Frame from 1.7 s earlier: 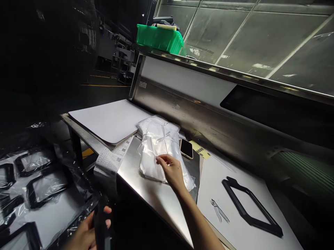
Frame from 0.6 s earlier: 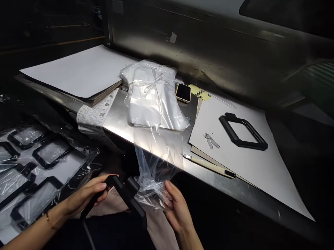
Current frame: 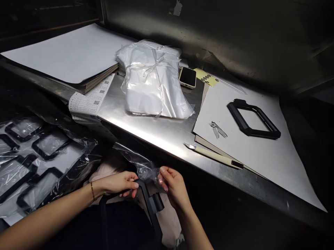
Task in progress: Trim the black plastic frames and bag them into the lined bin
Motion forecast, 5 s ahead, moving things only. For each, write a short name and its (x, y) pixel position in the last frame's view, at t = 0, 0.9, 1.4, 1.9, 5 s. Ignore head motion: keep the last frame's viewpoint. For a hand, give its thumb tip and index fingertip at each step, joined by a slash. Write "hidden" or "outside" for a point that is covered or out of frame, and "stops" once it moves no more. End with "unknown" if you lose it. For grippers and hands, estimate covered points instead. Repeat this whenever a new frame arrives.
black plastic frame: (130, 219) (129, 208) (118, 204) (122, 201) (67, 164)
clear plastic bag: (141, 165) (145, 174) (146, 185) (143, 184) (64, 162)
left hand: (142, 183)/(140, 187) (136, 179)/(136, 177) (125, 177)/(121, 181) (120, 171)/(118, 181) (63, 157)/(62, 154)
right hand: (160, 166)/(158, 173) (151, 180)/(151, 193) unknown

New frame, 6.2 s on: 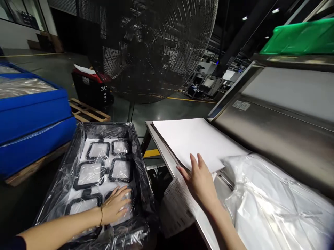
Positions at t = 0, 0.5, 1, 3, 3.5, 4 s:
large white paper sheet: (193, 141) (199, 142) (98, 186) hidden outside outside
left hand: (127, 210)/(131, 202) (127, 197)/(136, 192) (123, 182)/(126, 167) unknown
right hand: (179, 165)/(191, 156) (194, 167)/(191, 165) (109, 238)/(117, 237) unknown

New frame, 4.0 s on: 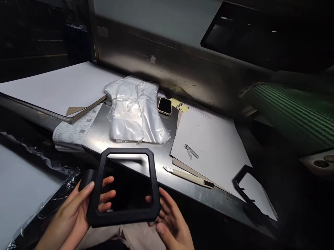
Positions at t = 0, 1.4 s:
left hand: (99, 186)/(102, 176) (119, 210)/(125, 215)
right hand: (159, 216)/(161, 189) (191, 156)/(193, 153)

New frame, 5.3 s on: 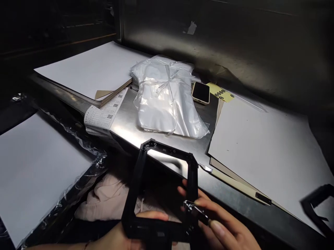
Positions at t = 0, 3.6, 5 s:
black plastic frame: (163, 191) (132, 178) (109, 205)
metal nail clipper: (197, 212) (229, 159) (229, 159)
clear plastic bag: hidden (162, 102) (132, 171)
left hand: outside/(170, 217) (115, 169)/(118, 174) (112, 188)/(105, 196)

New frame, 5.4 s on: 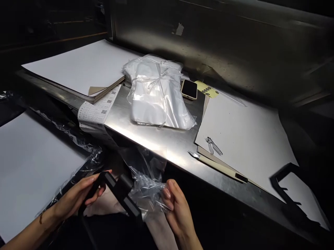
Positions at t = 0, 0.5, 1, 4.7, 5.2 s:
black plastic frame: (112, 208) (125, 225) (108, 231) hidden (35, 131)
clear plastic bag: (146, 181) (140, 178) (137, 207) hidden (40, 132)
black plastic frame: (299, 200) (299, 200) (299, 200) (140, 182) (145, 182)
left hand: (100, 177)/(111, 177) (132, 188)/(129, 191) (117, 187)/(108, 197) (111, 172)/(109, 158) (109, 180)/(119, 161)
right hand: (168, 181)/(168, 191) (154, 190)/(154, 197) (125, 229)/(121, 237) (187, 215)/(192, 195) unknown

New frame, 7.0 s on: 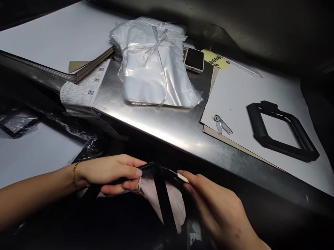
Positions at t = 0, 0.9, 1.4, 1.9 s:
black plastic frame: (128, 205) (133, 212) (136, 211) (137, 209)
cream craft knife: (180, 177) (168, 192) (169, 193) (167, 189)
left hand: (142, 172)/(146, 185) (141, 181)/(137, 191) (141, 181)/(132, 192) (142, 180)/(135, 191)
right hand: (186, 186)/(175, 171) (194, 210)/(174, 188) (198, 216)/(177, 191) (196, 205)/(176, 182)

